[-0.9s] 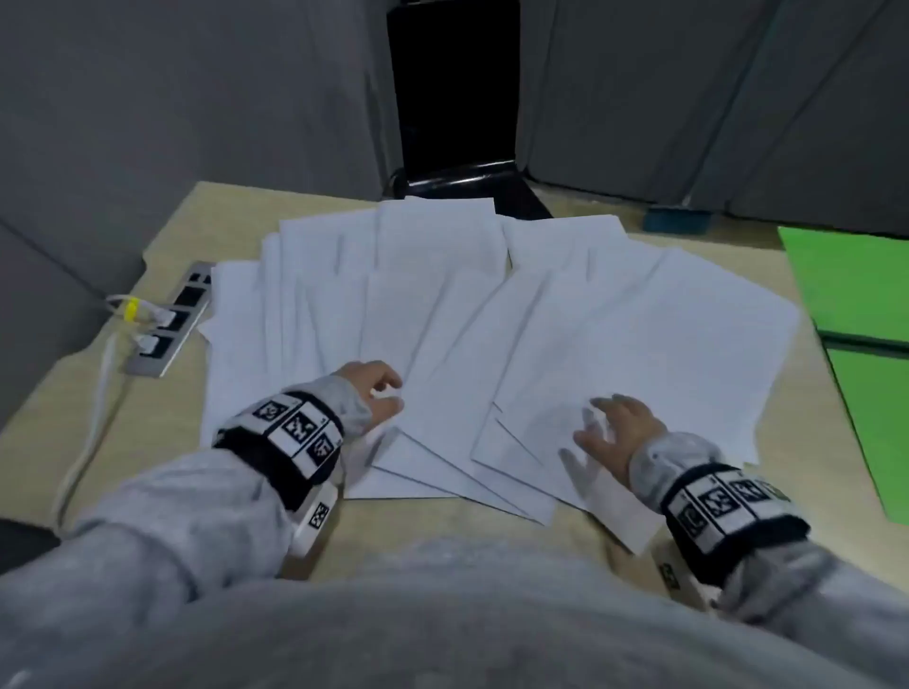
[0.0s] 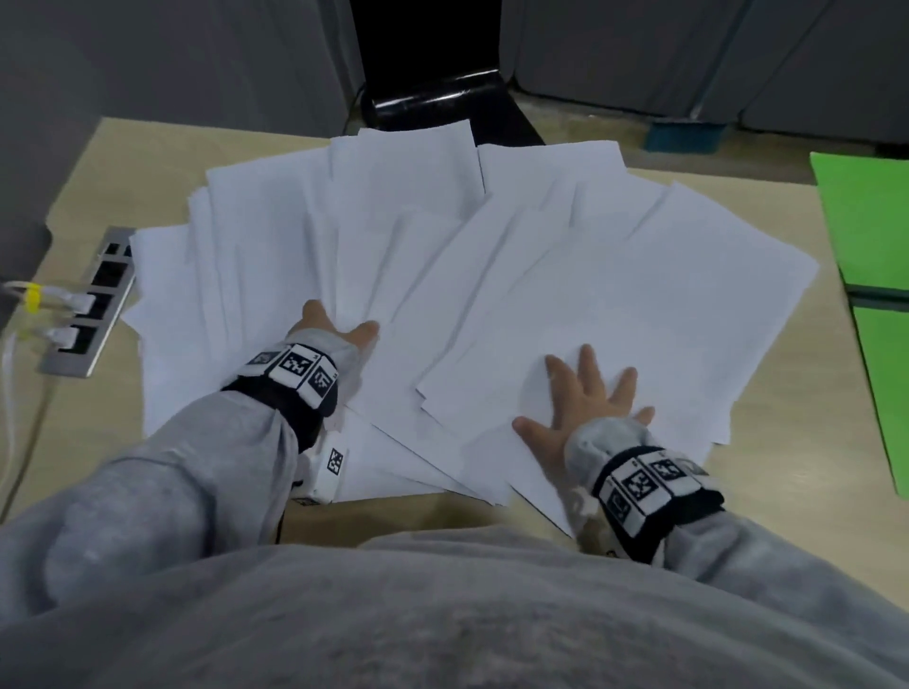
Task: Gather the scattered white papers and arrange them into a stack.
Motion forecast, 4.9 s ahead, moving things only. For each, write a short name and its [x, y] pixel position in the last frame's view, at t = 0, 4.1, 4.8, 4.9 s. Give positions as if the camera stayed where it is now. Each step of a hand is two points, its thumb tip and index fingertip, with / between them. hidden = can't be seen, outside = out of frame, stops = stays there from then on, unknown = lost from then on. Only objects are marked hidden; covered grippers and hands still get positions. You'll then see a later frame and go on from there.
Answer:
stack of white papers: [469, 313] [438, 326] [474, 295] [465, 297]
left hand: [369, 325]/[317, 316] [299, 389]/[275, 354] [289, 375]/[264, 342] [288, 373]/[271, 351]
right hand: [515, 422]/[549, 361] [680, 342]/[683, 334] [678, 349]/[675, 351] [667, 350]/[661, 355]

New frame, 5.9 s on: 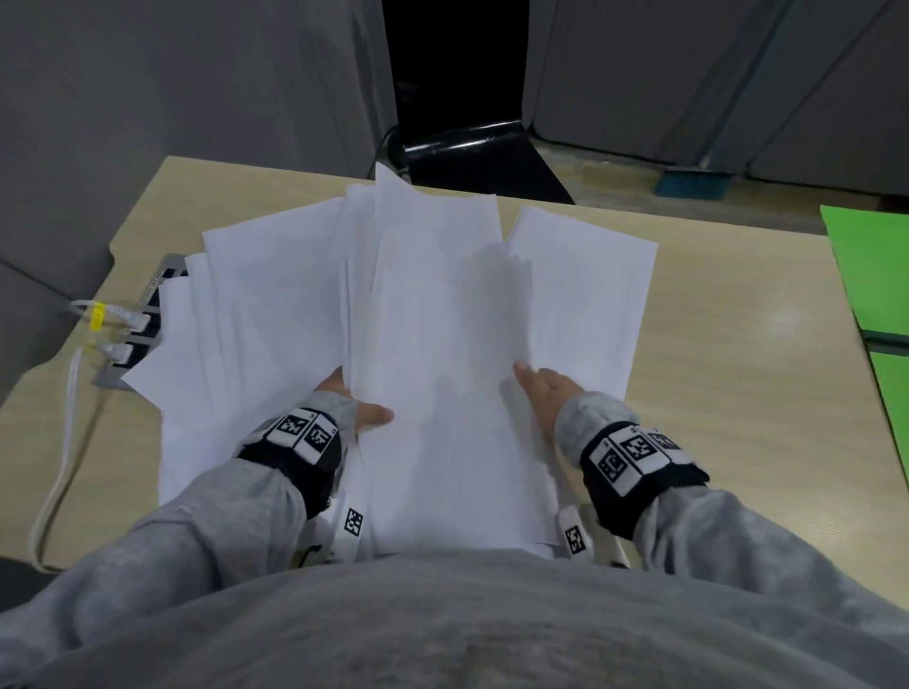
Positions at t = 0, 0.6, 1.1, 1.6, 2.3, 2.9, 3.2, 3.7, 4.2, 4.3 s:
stack of white papers: [440, 376] [397, 352] [429, 356] [424, 339] [436, 362] [427, 360] [429, 357] [423, 315] [441, 298] [466, 358]
left hand: [393, 422]/[366, 380] [312, 376]/[291, 343] [363, 369]/[356, 350] [361, 357]/[349, 334] [290, 358]/[247, 338] [286, 363]/[227, 356] [302, 368]/[284, 360] [174, 250]/[152, 241] [355, 312]/[324, 278] [384, 353]/[351, 304]
right hand: [519, 373]/[536, 377] [539, 367]/[569, 318] [519, 338]/[590, 318] [500, 337]/[550, 341] [534, 357]/[555, 355] [543, 358]/[556, 350] [547, 361]/[564, 356] [556, 371]/[573, 367] [557, 391]/[560, 392] [546, 375]/[558, 387]

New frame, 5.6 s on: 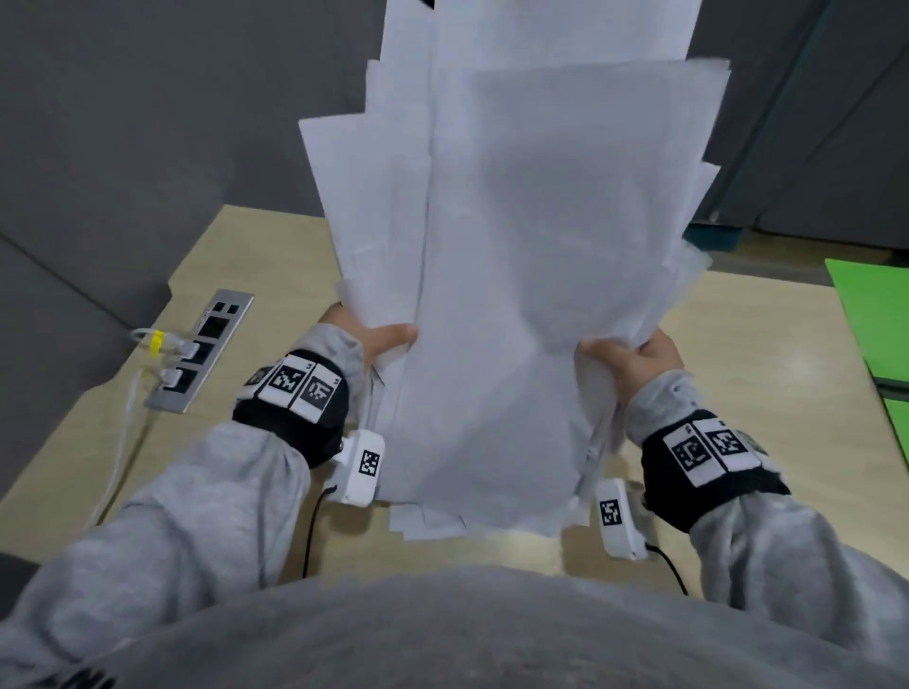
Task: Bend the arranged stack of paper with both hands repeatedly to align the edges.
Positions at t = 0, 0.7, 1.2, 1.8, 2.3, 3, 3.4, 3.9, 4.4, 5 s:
stack of white papers: [504, 277] [504, 214] [490, 271] [497, 207] [491, 272] [491, 312] [486, 308] [481, 315] [480, 328] [477, 315]
left hand: [413, 322]/[375, 304] [416, 286]/[383, 233] [411, 310]/[382, 265] [375, 195]/[331, 192] [416, 303]/[384, 278] [414, 276]/[371, 214] [379, 262]/[363, 225] [398, 282]/[387, 214] [392, 324]/[403, 232] [392, 240]/[351, 208]
right hand: [582, 342]/[590, 326] [585, 301]/[611, 283] [561, 311]/[599, 277] [631, 243]/[635, 267] [564, 322]/[583, 299] [609, 268]/[679, 210] [623, 249]/[682, 192] [623, 231]/[625, 226] [573, 309]/[575, 270] [571, 271]/[590, 238]

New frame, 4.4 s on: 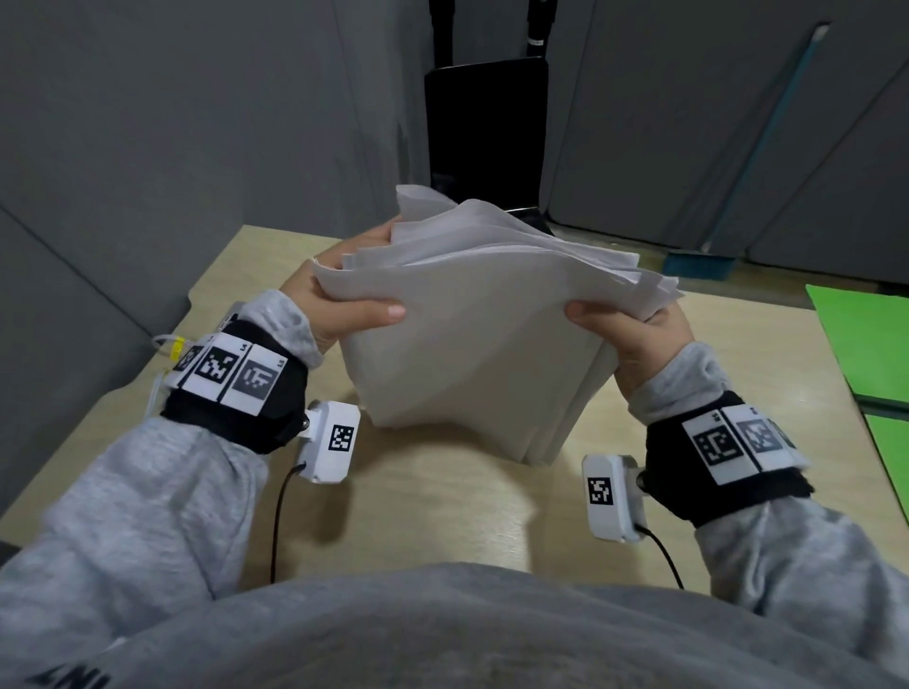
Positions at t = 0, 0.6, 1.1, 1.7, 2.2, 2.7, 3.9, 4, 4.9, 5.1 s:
stack of white papers: [486, 327] [483, 316] [478, 321] [487, 310] [488, 332] [475, 325] [477, 301] [467, 313] [465, 308] [468, 305]
left hand: [409, 320]/[420, 242] [410, 250]/[377, 221] [426, 305]/[394, 261] [410, 294]/[379, 269] [421, 330]/[392, 301] [401, 219]/[392, 185] [394, 260]/[361, 212] [389, 265]/[358, 207] [312, 242]/[306, 249] [357, 251]/[310, 184]
right hand: [567, 312]/[568, 277] [566, 279]/[581, 250] [590, 258]/[575, 219] [585, 273]/[600, 261] [558, 297]/[591, 266] [563, 293]/[568, 283] [569, 271]/[588, 250] [554, 282]/[575, 255] [561, 269]/[560, 260] [552, 275]/[555, 277]

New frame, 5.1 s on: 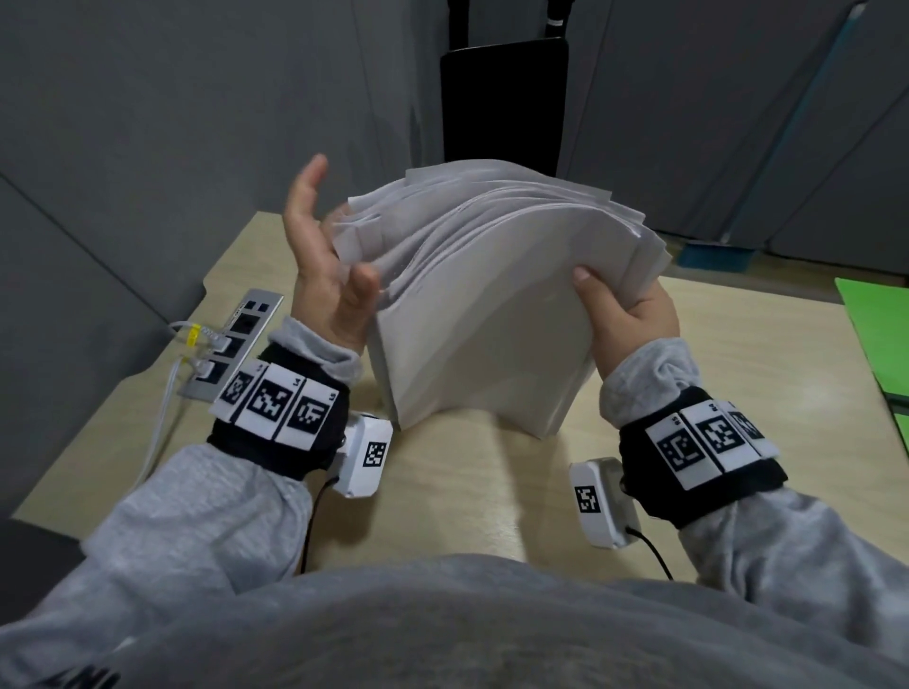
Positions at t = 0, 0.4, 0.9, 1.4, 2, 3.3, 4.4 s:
stack of white papers: [494, 296] [499, 294] [493, 305] [493, 314] [492, 307] [486, 314] [485, 301]
left hand: [386, 238]/[332, 168] [435, 293]/[363, 166] [438, 285]/[408, 231] [444, 300]/[410, 281] [427, 237]/[416, 187] [384, 210]/[396, 212] [319, 189]/[328, 204]
right hand: [580, 266]/[584, 268] [584, 264]/[585, 260] [565, 275]/[576, 286] [562, 290]/[570, 265] [575, 267]/[584, 239] [571, 272]/[581, 249] [581, 255]/[587, 232]

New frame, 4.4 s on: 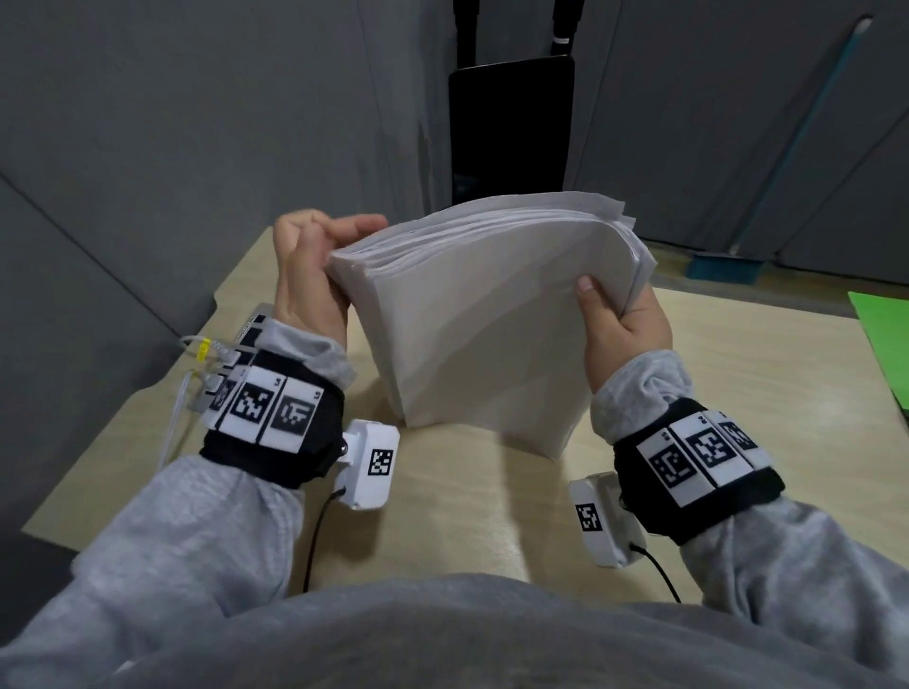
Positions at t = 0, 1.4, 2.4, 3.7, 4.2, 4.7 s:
stack of white papers: [494, 320] [483, 318] [490, 327] [471, 349] [476, 308] [481, 329]
left hand: [331, 211]/[339, 225] [421, 282]/[391, 275] [455, 333]/[421, 310] [355, 320]/[278, 243] [363, 303]/[367, 284] [367, 310]/[350, 297]
right hand: [590, 274]/[596, 251] [561, 281]/[562, 265] [542, 318]/[550, 291] [566, 311]/[566, 309] [585, 304]/[580, 307] [582, 345]/[582, 350]

